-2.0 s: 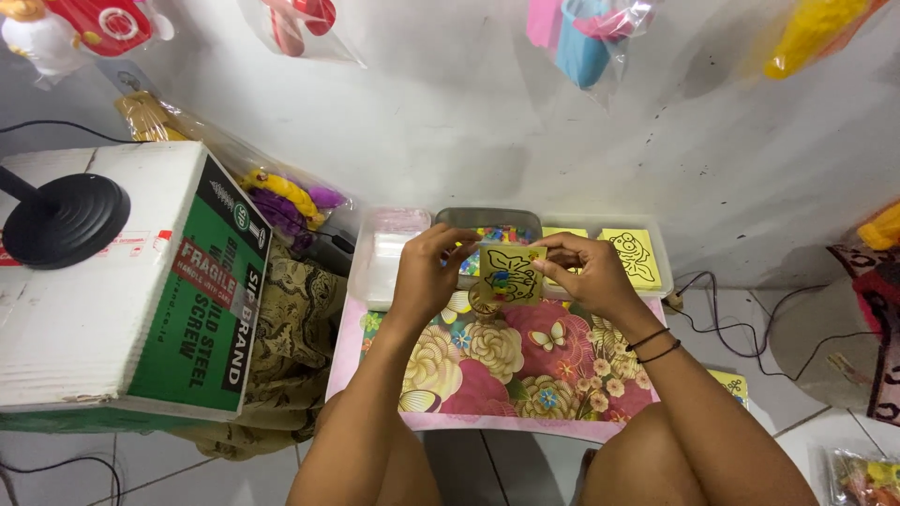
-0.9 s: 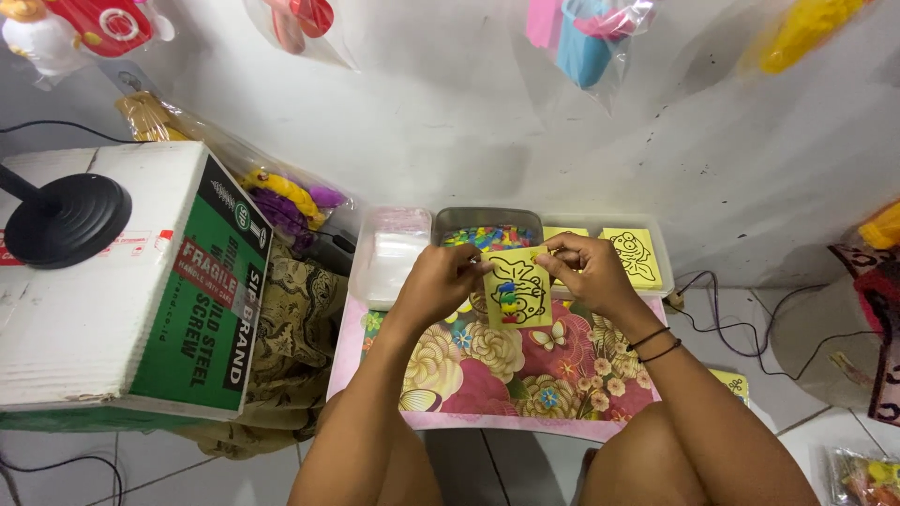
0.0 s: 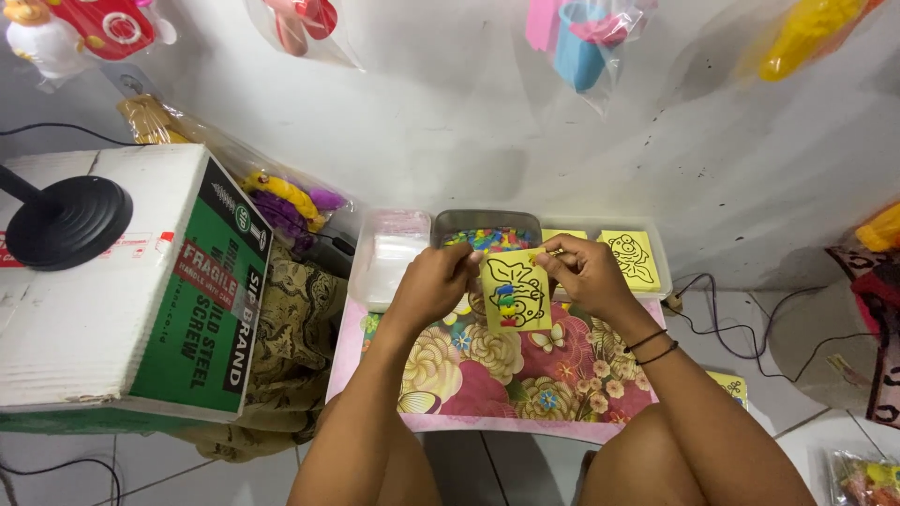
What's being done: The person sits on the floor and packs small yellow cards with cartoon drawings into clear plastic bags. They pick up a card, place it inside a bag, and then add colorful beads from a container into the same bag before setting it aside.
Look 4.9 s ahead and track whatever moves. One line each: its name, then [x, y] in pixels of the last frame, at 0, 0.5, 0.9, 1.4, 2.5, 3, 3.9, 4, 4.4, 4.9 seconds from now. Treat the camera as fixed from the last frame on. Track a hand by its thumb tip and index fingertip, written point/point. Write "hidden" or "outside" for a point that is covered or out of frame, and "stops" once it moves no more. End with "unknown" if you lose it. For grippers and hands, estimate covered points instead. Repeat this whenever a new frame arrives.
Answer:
bagged yellow fish card with beads: [515, 291] [519, 292] [511, 294] [516, 291] [512, 290] [517, 277] [517, 278] [517, 278] [523, 271] [528, 268]
left hand: [478, 256]/[473, 277] [479, 266]/[484, 262] [479, 261]/[483, 267] [483, 257]/[475, 272] [482, 255]/[470, 277] [484, 273]/[481, 264] [488, 270]/[481, 262] [488, 269]/[481, 261] [483, 268]/[476, 269] [471, 277]/[468, 278]
right hand: [548, 255]/[543, 255] [546, 256]/[542, 256] [539, 276]/[535, 261] [540, 271]/[540, 267] [541, 269]/[537, 265] [548, 258]/[550, 254] [541, 277]/[544, 253] [542, 273]/[543, 252] [551, 265]/[555, 249] [554, 262]/[558, 248]

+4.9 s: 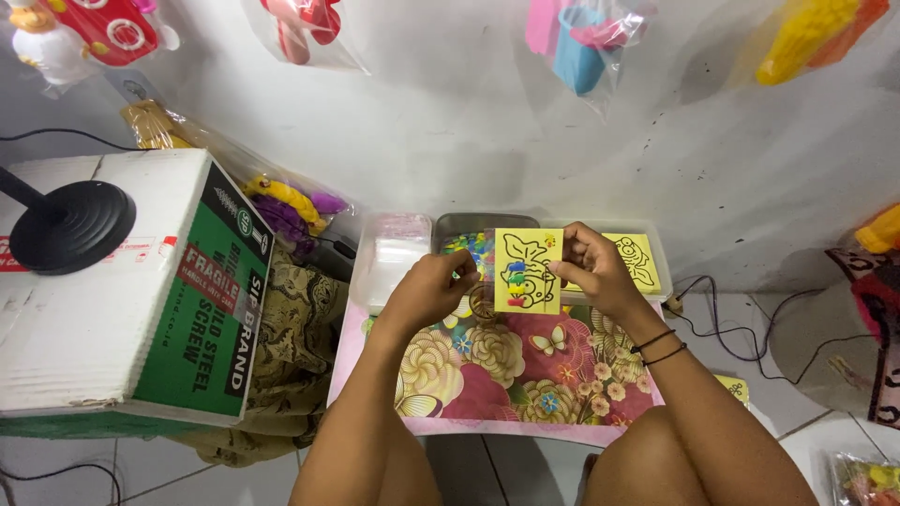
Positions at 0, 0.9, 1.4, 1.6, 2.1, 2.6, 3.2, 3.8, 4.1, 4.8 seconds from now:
bagged yellow fish card with beads: [527, 271] [545, 268] [568, 267] [591, 267] [696, 310] [838, 428] outside outside outside outside
left hand: [471, 280]/[468, 282] [474, 285]/[474, 286] [472, 290]/[466, 290] [472, 292]/[468, 292] [481, 307]/[476, 304] [475, 317]/[471, 311] [443, 311]/[436, 307] [402, 299]/[402, 295] stops
right hand: [553, 265]/[557, 251] [571, 261]/[575, 248] [590, 255]/[594, 241] [619, 257]/[625, 245] [727, 307]/[732, 293] [884, 433]/[884, 429] outside outside outside outside

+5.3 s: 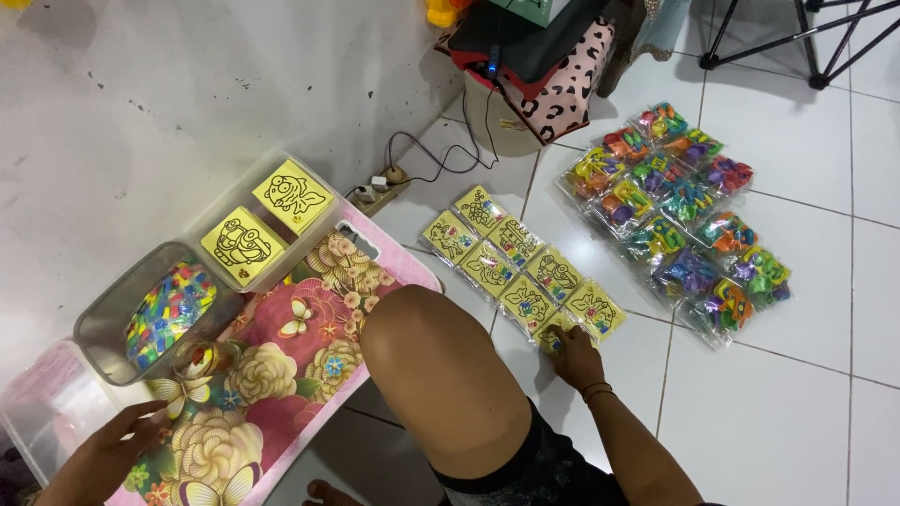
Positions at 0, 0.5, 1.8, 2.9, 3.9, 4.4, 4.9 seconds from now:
clear plastic bag: hidden hidden hidden [119, 395] [54, 400] [132, 325] [133, 356]
left hand: [153, 429]/[162, 411] [155, 428]/[164, 414] [155, 413]/[162, 399] [149, 405]/[154, 399] [50, 420]/[32, 392] [122, 411]/[119, 368] [108, 393]/[44, 340]
right hand: [553, 355]/[550, 329] [558, 352]/[561, 318] [479, 238]/[488, 186] [283, 401]/[298, 373] [170, 420]/[211, 393] [133, 299]/[137, 304] [142, 348]/[158, 337]

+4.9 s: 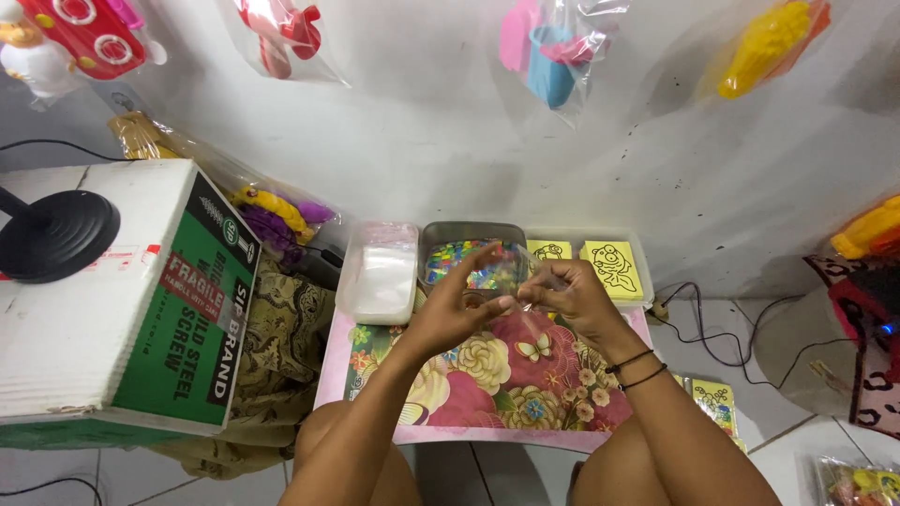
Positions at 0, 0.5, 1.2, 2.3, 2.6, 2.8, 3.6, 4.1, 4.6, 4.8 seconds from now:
clear plastic bag: [509, 288] [499, 293] [509, 317] [507, 316] [507, 318] [499, 331] [475, 302] stops
left hand: [513, 305]/[499, 244] [482, 297]/[471, 303] [490, 327]/[489, 323] [482, 334]/[495, 305] [484, 340]/[495, 303] [479, 338]/[491, 315] [468, 313]/[477, 292] stops
right hand: [519, 289]/[529, 291] [539, 266]/[537, 269] [518, 345]/[505, 337] [510, 347]/[488, 319] [503, 352]/[484, 331] [518, 342]/[502, 317] [601, 278]/[608, 257] [597, 290]/[606, 273] [592, 277]/[606, 259] [575, 283]/[581, 284]

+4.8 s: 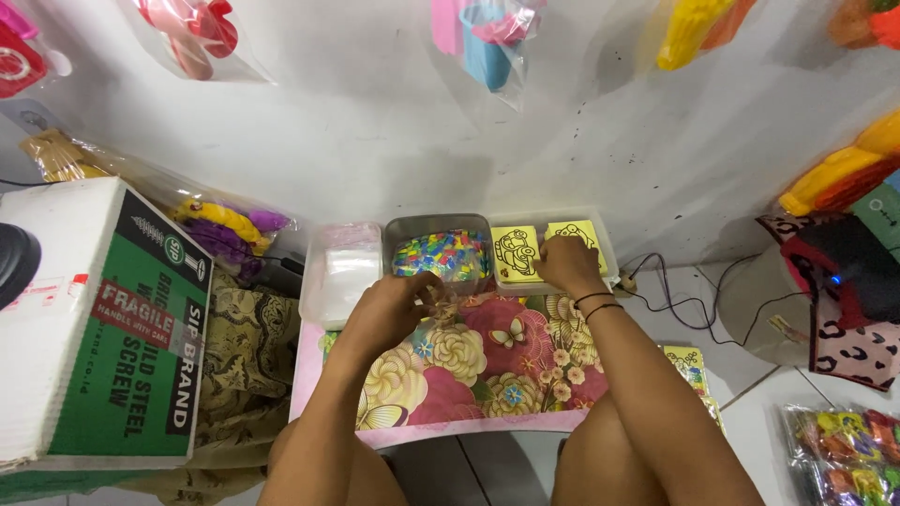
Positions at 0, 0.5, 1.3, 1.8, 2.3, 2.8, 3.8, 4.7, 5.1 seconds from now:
yellow car drawing card: [516, 253] [516, 250] [529, 222] [517, 233] [516, 237] [513, 248] [474, 271] [452, 288] [439, 304]
left hand: [429, 312]/[438, 292] [429, 312]/[438, 292] [427, 312]/[434, 293] [426, 313]/[434, 293] [434, 310]/[444, 284] [436, 298]/[439, 270] [441, 302]/[443, 279] [434, 298]/[433, 277] [438, 298]/[436, 276]
right hand: [540, 265]/[546, 265] [530, 261]/[546, 270] [527, 243]/[558, 171] [530, 235]/[545, 217] [532, 243]/[545, 212] [532, 249]/[539, 222] [491, 269]/[499, 232] [485, 267]/[478, 254] [476, 284]/[467, 271]

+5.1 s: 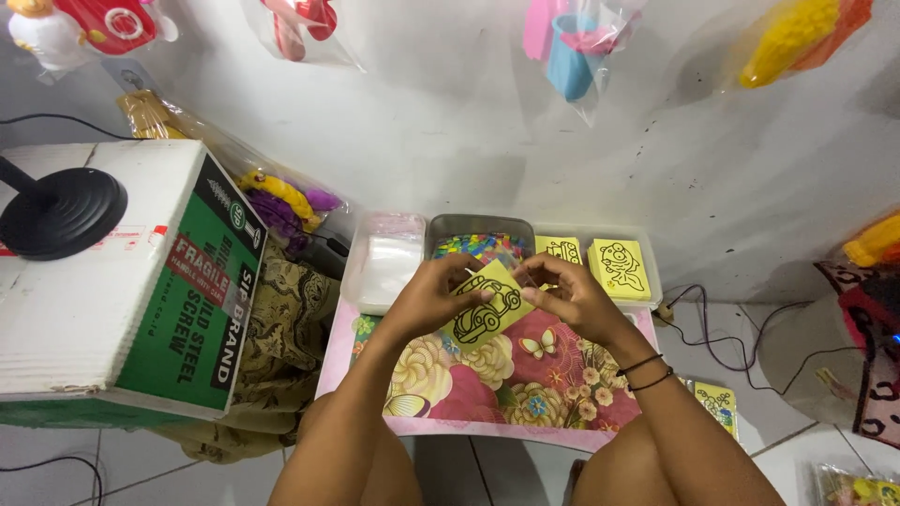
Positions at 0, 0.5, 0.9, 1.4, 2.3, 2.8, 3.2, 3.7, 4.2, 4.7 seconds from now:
clear plastic bag: [492, 295] [488, 307] [487, 303] [487, 291] [425, 227] [436, 229] [439, 235] [465, 276] [476, 296] [479, 299]
yellow car drawing card: [484, 305] [471, 323] [474, 320] [474, 305] [417, 242] [429, 247] [433, 251] [448, 289] [461, 302] [465, 308]
small bunch of colorful beads: hidden hidden hidden hidden hidden hidden hidden [555, 269] [547, 279] [530, 292]
left hand: [486, 299]/[485, 277] [486, 306]/[486, 280] [490, 304]/[488, 280] [463, 300]/[472, 274] [401, 245]/[398, 217] [415, 246]/[394, 204] [422, 248]/[402, 208] [444, 274]/[447, 258] [458, 287]/[464, 268] [464, 287]/[465, 271]
right hand: [524, 291]/[516, 277] [516, 308]/[505, 296] [516, 310]/[508, 289] [521, 295]/[522, 286] [529, 283]/[525, 270] [511, 304]/[510, 273] [514, 299]/[518, 290] [554, 265]/[552, 249] [558, 272]/[555, 250] [546, 283]/[542, 255]

